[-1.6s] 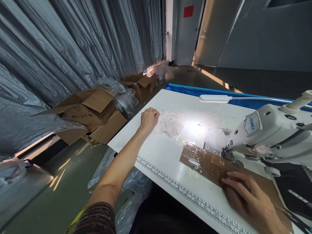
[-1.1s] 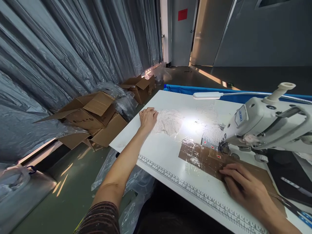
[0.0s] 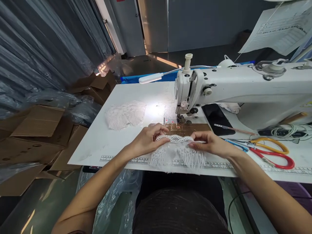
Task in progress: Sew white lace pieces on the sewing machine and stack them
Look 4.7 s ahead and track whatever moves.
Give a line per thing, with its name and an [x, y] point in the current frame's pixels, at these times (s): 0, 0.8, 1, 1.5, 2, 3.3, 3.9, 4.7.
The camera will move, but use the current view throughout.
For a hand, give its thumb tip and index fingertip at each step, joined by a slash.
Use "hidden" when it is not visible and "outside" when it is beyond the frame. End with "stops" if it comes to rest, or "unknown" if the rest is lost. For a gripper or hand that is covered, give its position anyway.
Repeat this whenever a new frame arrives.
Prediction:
white lace piece: [176, 152] [180, 134] [174, 138] [171, 135] [169, 137] [168, 138] [168, 137] [169, 140]
left hand: [169, 140]/[168, 134] [172, 129]/[172, 127] [173, 133]/[170, 124] [169, 132]/[167, 121] [168, 132]/[165, 123] [167, 134]/[165, 124] [166, 134]/[165, 123] [173, 136]/[176, 131]
right hand: [188, 146]/[191, 149] [184, 128]/[184, 127] [176, 128]/[174, 125] [181, 132]/[176, 126] [182, 134]/[174, 129] [183, 142]/[174, 137] stops

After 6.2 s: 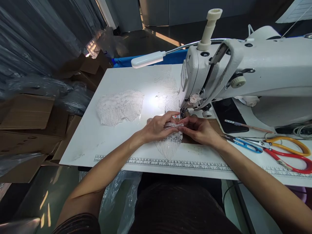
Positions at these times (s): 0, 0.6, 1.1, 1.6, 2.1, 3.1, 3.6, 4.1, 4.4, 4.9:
white lace piece: [170, 140] [171, 139] [172, 139] [172, 139] [173, 136] [178, 133] [176, 132] stops
left hand: [179, 131]/[179, 115] [181, 130]/[178, 113] [180, 129]/[178, 113] [180, 129]/[178, 113] [178, 123]/[175, 112] [177, 129]/[179, 122] [178, 129]/[181, 121] [178, 130]/[181, 120] [178, 127]/[182, 118] [177, 126]/[182, 118]
right hand: [179, 130]/[177, 128] [181, 127]/[179, 120] [182, 124]/[179, 119] [181, 125]/[181, 117] [182, 127]/[177, 122] [188, 138]/[177, 131] [191, 126]/[182, 123] [188, 133]/[179, 128] [189, 133]/[179, 127] [187, 132]/[179, 126]

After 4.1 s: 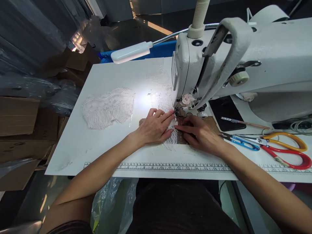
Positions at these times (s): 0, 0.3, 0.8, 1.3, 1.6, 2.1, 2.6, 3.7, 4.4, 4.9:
white lace piece: [171, 131] [171, 130] [170, 130] [170, 129] [170, 129] [170, 129] [171, 128] [170, 122] [169, 124] [171, 120]
left hand: [172, 131]/[176, 119] [173, 128]/[176, 118] [171, 127]/[176, 117] [172, 127]/[176, 116] [172, 128]/[177, 116] [173, 128]/[176, 124] [173, 125]/[176, 119] [169, 135]/[167, 135] [171, 126]/[172, 126] [172, 131]/[174, 131]
right hand: [183, 134]/[174, 129] [184, 133]/[174, 127] [182, 133]/[173, 126] [183, 133]/[174, 127] [183, 133]/[174, 127] [183, 133]/[174, 128] [182, 130]/[175, 123] [191, 128]/[182, 124] [180, 133]/[176, 124] [183, 136]/[176, 131]

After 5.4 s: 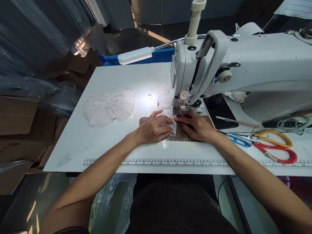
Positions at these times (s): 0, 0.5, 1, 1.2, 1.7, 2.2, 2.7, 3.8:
white lace piece: [169, 121] [168, 120] [168, 118] [168, 118] [167, 112] [165, 109] [164, 107] [162, 102]
left hand: [171, 132]/[171, 133] [171, 132]/[171, 134] [171, 134]/[171, 136] [170, 139]/[172, 137] [172, 139]/[170, 136] [172, 137]/[172, 130] [173, 135]/[173, 124] [173, 130]/[173, 115]
right hand: [182, 125]/[174, 120] [182, 126]/[174, 120] [182, 128]/[173, 126] [182, 127]/[174, 125] [181, 128]/[173, 124] [180, 124]/[174, 119] [179, 125]/[173, 119] [187, 117]/[181, 116]

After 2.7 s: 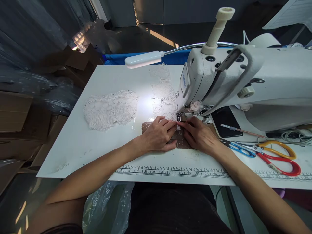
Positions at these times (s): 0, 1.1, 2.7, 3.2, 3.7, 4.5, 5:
left hand: [177, 142]/[177, 130] [177, 136]/[178, 120] [94, 105]/[95, 102] [93, 106]/[95, 104] [90, 105]/[95, 104] [94, 110]/[97, 112] [115, 115]/[119, 116]
right hand: [184, 132]/[177, 125] [193, 124]/[186, 123] [191, 129]/[188, 124] [191, 129]/[188, 124] [190, 130]/[184, 122] [191, 130]/[188, 121] [183, 145]/[177, 137]

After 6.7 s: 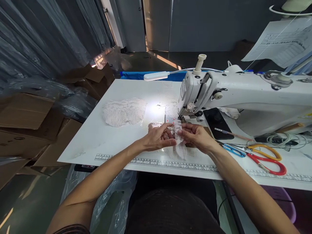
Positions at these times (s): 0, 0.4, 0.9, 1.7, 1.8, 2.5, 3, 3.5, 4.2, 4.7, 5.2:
white lace piece: [179, 139] [170, 140] [168, 136] [167, 136] [167, 136] [166, 135] [166, 136] [167, 136] [170, 139] [172, 135] [173, 135]
left hand: [177, 142]/[174, 125] [167, 136]/[166, 126] [166, 132]/[162, 121] [165, 133]/[162, 122] [166, 132]/[162, 122] [166, 133]/[163, 122] [166, 132]/[162, 122] [166, 132]/[162, 122] [173, 133]/[176, 132] [176, 133]/[179, 127] [175, 132]/[179, 123]
right hand: [178, 132]/[177, 130] [184, 137]/[177, 131] [184, 136]/[177, 128] [181, 138]/[176, 131] [182, 138]/[176, 131] [181, 136]/[175, 128] [186, 136]/[177, 130] [183, 144]/[174, 138] [183, 144]/[174, 138] [183, 141]/[176, 134] [183, 139]/[177, 133]

